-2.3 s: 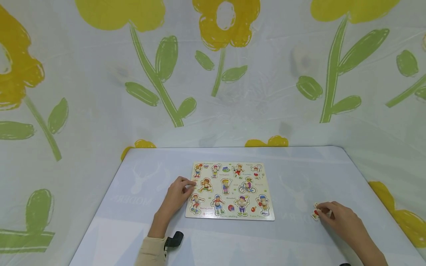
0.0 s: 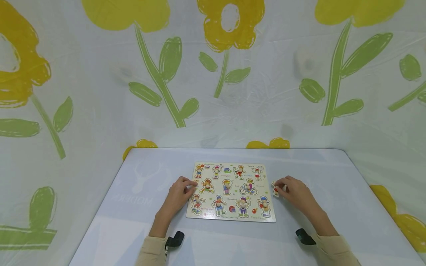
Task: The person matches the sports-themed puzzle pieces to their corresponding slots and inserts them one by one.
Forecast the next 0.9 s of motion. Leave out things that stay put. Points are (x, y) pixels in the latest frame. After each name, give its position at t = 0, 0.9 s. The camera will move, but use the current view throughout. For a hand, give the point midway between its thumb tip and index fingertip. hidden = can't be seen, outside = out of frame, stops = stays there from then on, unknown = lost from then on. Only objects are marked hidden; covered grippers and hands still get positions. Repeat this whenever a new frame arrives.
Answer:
small sports figure puzzle piece: (276, 189) (258, 174)
right hand: (276, 189) (257, 174)

